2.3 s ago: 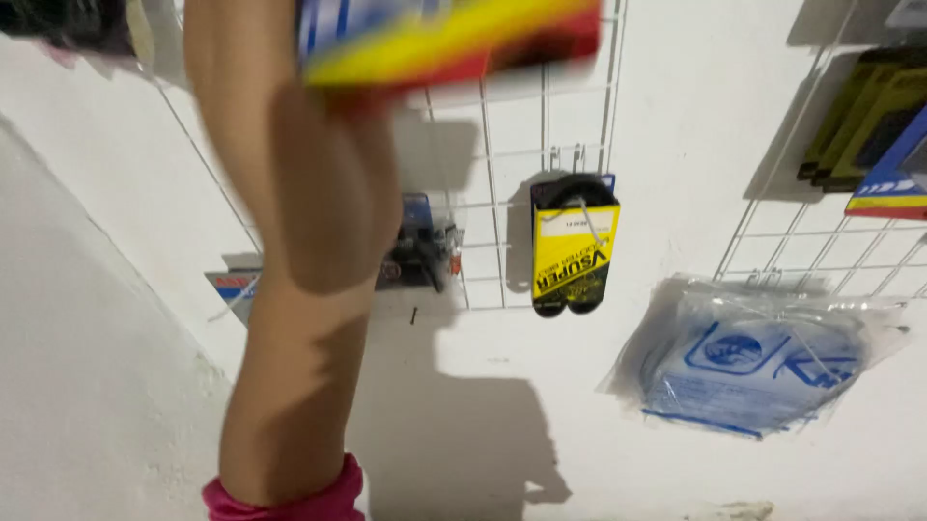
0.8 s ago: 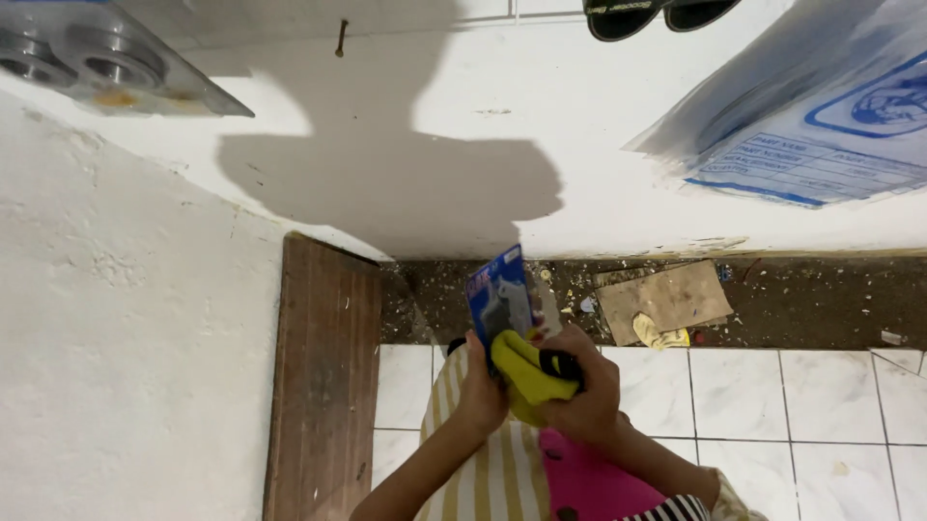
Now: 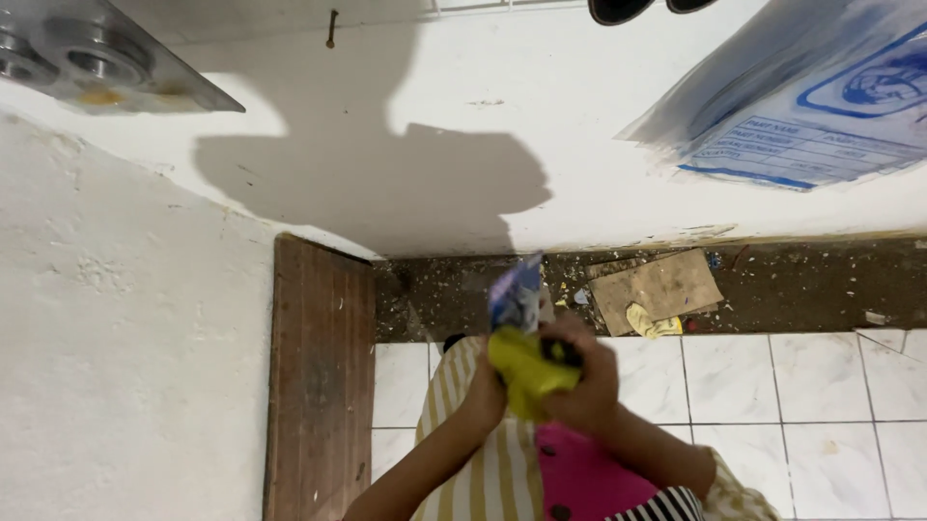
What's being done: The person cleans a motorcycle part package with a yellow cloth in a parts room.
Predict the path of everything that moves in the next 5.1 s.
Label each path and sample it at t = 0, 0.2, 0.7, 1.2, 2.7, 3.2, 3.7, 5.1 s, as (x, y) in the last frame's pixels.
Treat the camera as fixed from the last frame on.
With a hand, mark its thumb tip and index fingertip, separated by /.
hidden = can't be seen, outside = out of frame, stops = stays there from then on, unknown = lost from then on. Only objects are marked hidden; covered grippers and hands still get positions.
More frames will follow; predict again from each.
blue OSK brake pad package: (516, 301) (520, 291) (500, 304) (512, 314) (503, 321) (513, 318) (498, 311) (500, 325)
yellow cleaning cloth with black handle: (530, 370) (546, 346) (529, 385) (547, 337) (548, 322) (548, 323) (532, 350) (535, 336)
left hand: (484, 345)/(521, 327) (486, 343)/(528, 331) (479, 340)/(520, 324) (486, 341)/(514, 316) (477, 346)/(499, 318) (494, 349)/(509, 306) (484, 355)/(499, 306) (483, 360)/(500, 320)
right hand: (526, 366)/(544, 333) (539, 360)/(559, 317) (523, 385)/(540, 352) (535, 340)/(553, 308) (519, 351)/(541, 316) (529, 339)/(544, 309) (523, 348)/(531, 337) (518, 349)/(534, 328)

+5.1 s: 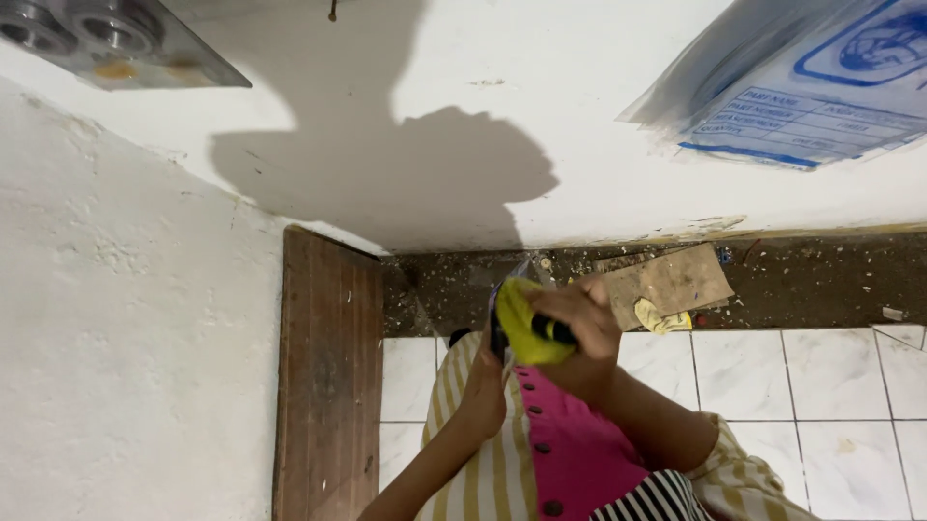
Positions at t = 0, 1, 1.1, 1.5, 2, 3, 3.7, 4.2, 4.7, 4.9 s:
blue OSK brake pad package: (498, 316) (501, 289) (497, 330) (517, 320) (511, 333) (510, 318) (556, 322) (533, 335) (552, 302) (553, 294)
yellow cleaning cloth with black handle: (530, 323) (514, 344) (523, 318) (552, 287) (563, 293) (462, 319) (475, 326) (478, 342) (447, 327) (454, 314)
left hand: (480, 349)/(499, 311) (485, 345)/(502, 309) (489, 345)/(501, 309) (500, 350)/(504, 319) (486, 337)/(517, 327) (509, 347)/(507, 333) (483, 344)/(453, 287) (449, 338)/(469, 302) (417, 312)/(431, 296) (430, 311)/(427, 286)
right hand: (514, 336)/(530, 315) (503, 342)/(518, 324) (508, 322)/(524, 304) (535, 307)/(557, 273) (561, 295)/(578, 265) (581, 314)/(565, 315) (572, 344)/(564, 295) (547, 358)/(537, 324) (595, 295)/(524, 279) (610, 278)/(530, 270)

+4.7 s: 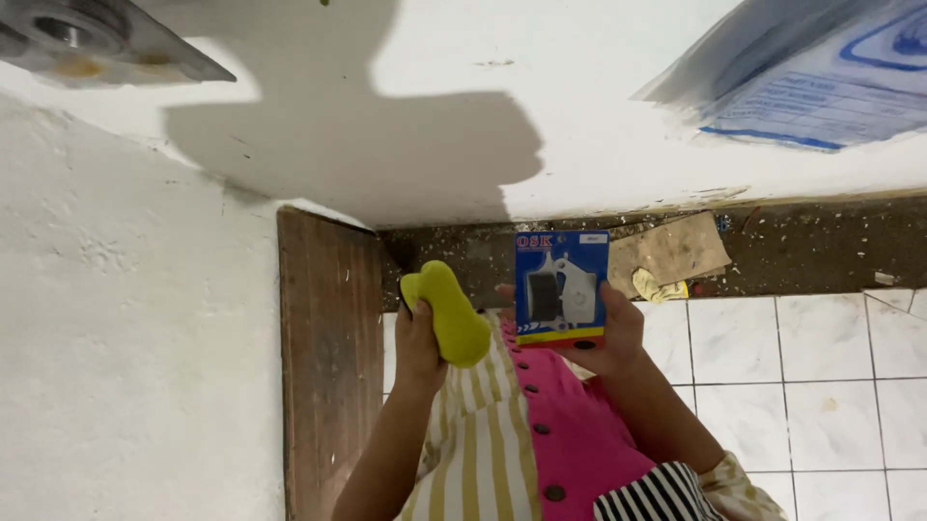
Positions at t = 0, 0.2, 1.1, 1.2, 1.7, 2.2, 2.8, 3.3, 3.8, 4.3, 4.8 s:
blue OSK brake pad package: (561, 289) (562, 281) (532, 246) (530, 244) (534, 264) (506, 230) (518, 273) (500, 216) (519, 239) (533, 238) (572, 230)
yellow cleaning cloth with black handle: (449, 313) (456, 300) (516, 301) (512, 293) (496, 255) (512, 290) (475, 273) (506, 272) (541, 298) (531, 283) (514, 286)
left hand: (418, 299)/(432, 281) (432, 298)/(427, 272) (536, 308)/(494, 279) (526, 297)/(485, 270) (526, 268)/(480, 255) (525, 289)/(485, 260) (493, 282)/(452, 249) (524, 294)/(489, 253) (557, 311)/(523, 270) (542, 302)/(502, 268) (536, 297)/(499, 266)
right hand: (608, 283)/(531, 265) (622, 264)/(536, 255) (584, 255)/(501, 226) (580, 254)/(504, 240) (550, 252)/(507, 252) (539, 256)/(505, 226) (543, 270)/(511, 240) (565, 260)/(518, 239) (575, 247)/(525, 232) (556, 279)/(556, 235) (665, 236)/(531, 196)

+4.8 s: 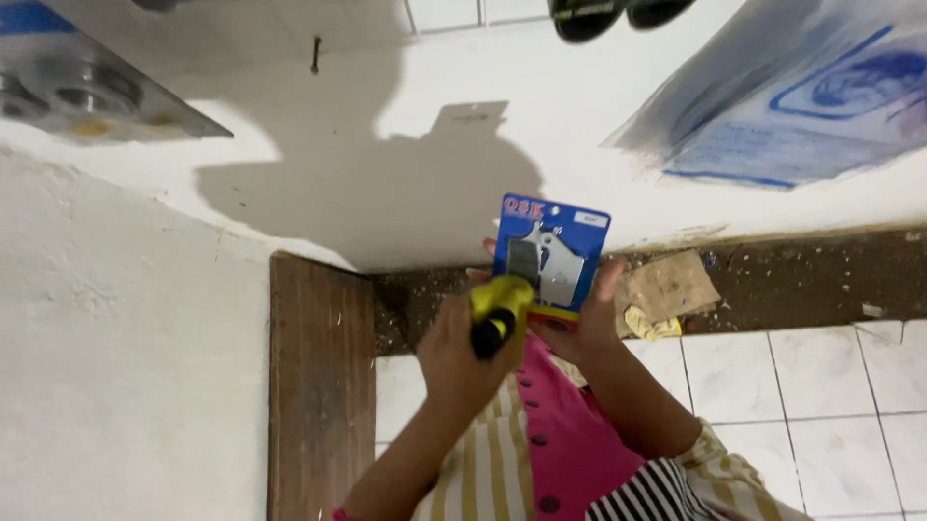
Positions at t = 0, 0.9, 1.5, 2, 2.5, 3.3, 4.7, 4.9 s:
blue OSK brake pad package: (547, 260) (544, 281) (517, 302) (517, 305) (521, 304) (511, 267) (504, 258) (535, 280)
yellow cleaning cloth with black handle: (498, 314) (491, 320) (477, 298) (468, 295) (469, 296) (512, 324) (507, 313) (523, 341)
left hand: (520, 324)/(483, 295) (507, 329)/(472, 305) (503, 315)/(460, 285) (490, 305)/(443, 273) (490, 311)/(450, 281) (524, 328)/(495, 300) (520, 317)/(490, 285) (540, 342)/(510, 309)
right hand: (628, 263)/(511, 231) (597, 264)/(529, 257) (560, 280)/(508, 288) (563, 279)/(501, 285) (567, 281)/(514, 283) (546, 274)/(503, 240) (533, 270)/(497, 248) (550, 257)/(516, 228)

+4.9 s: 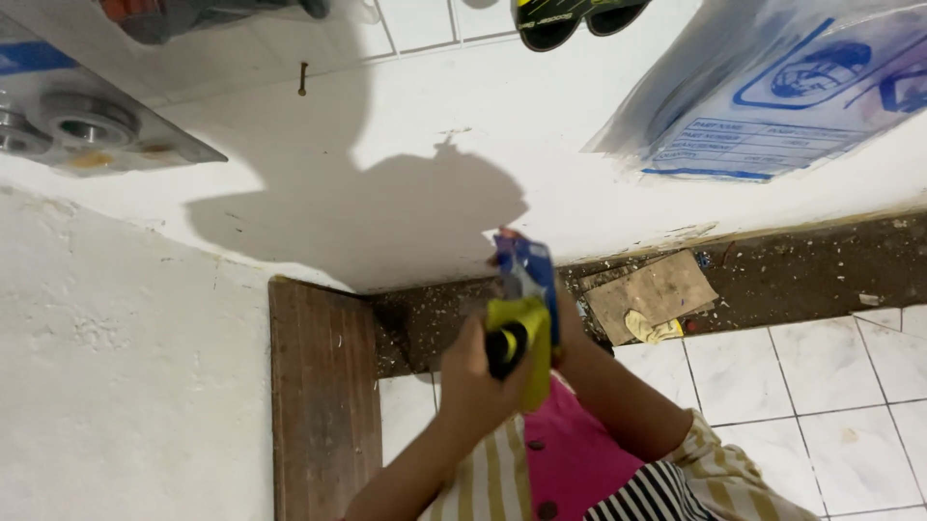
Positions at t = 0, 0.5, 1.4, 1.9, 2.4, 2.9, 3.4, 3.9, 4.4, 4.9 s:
blue OSK brake pad package: (527, 287) (536, 290) (521, 300) (519, 302) (519, 291) (511, 286) (519, 285) (517, 285) (513, 295) (507, 291)
yellow cleaning cloth with black handle: (519, 347) (519, 344) (490, 327) (481, 313) (516, 346) (490, 335) (483, 332) (522, 353) (517, 351) (506, 342)
left hand: (534, 348)/(503, 316) (533, 346)/(503, 317) (507, 335)/(468, 304) (500, 323)/(455, 301) (534, 364)/(495, 336) (509, 348)/(465, 321) (498, 342)/(453, 312) (536, 354)/(502, 329) (536, 350)/(489, 309) (517, 345)/(487, 311)
right hand: (540, 264)/(506, 237) (566, 269)/(508, 236) (569, 287)/(494, 263) (555, 305)/(483, 277) (569, 282)/(506, 234) (556, 276)/(495, 234) (570, 275)/(507, 225) (563, 280)/(511, 217) (553, 299)/(503, 234) (547, 298)/(497, 245)

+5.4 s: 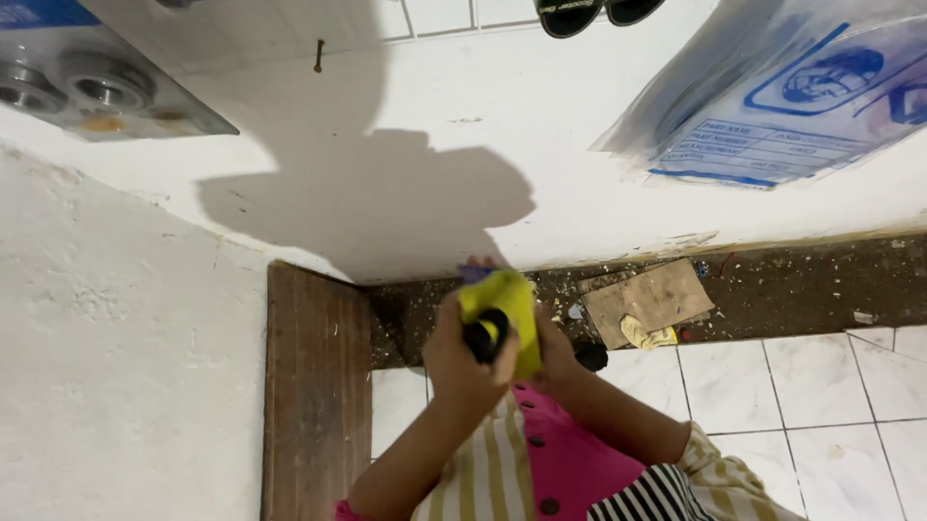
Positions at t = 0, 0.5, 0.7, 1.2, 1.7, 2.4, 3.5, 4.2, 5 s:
blue OSK brake pad package: (478, 274) (535, 353) (497, 278) (519, 284) (526, 313) (526, 290) (536, 295) (508, 313) (470, 282)
yellow cleaning cloth with black handle: (498, 321) (492, 313) (507, 333) (516, 327) (484, 297) (524, 344) (515, 354) (466, 378) (564, 308)
left hand: (509, 330)/(472, 297) (502, 318)/(467, 286) (519, 337)/(481, 299) (532, 330)/(498, 302) (500, 305)/(457, 275) (532, 346)/(499, 305) (525, 358)/(489, 325) (454, 362)/(477, 335) (478, 327)/(469, 290)
right hand: (534, 290)/(490, 261) (530, 300)/(490, 273) (528, 292)/(490, 267) (555, 272)/(502, 247) (549, 300)/(494, 277) (571, 281)/(516, 237) (592, 275)/(528, 231) (544, 286)/(529, 272) (569, 344)/(588, 302)

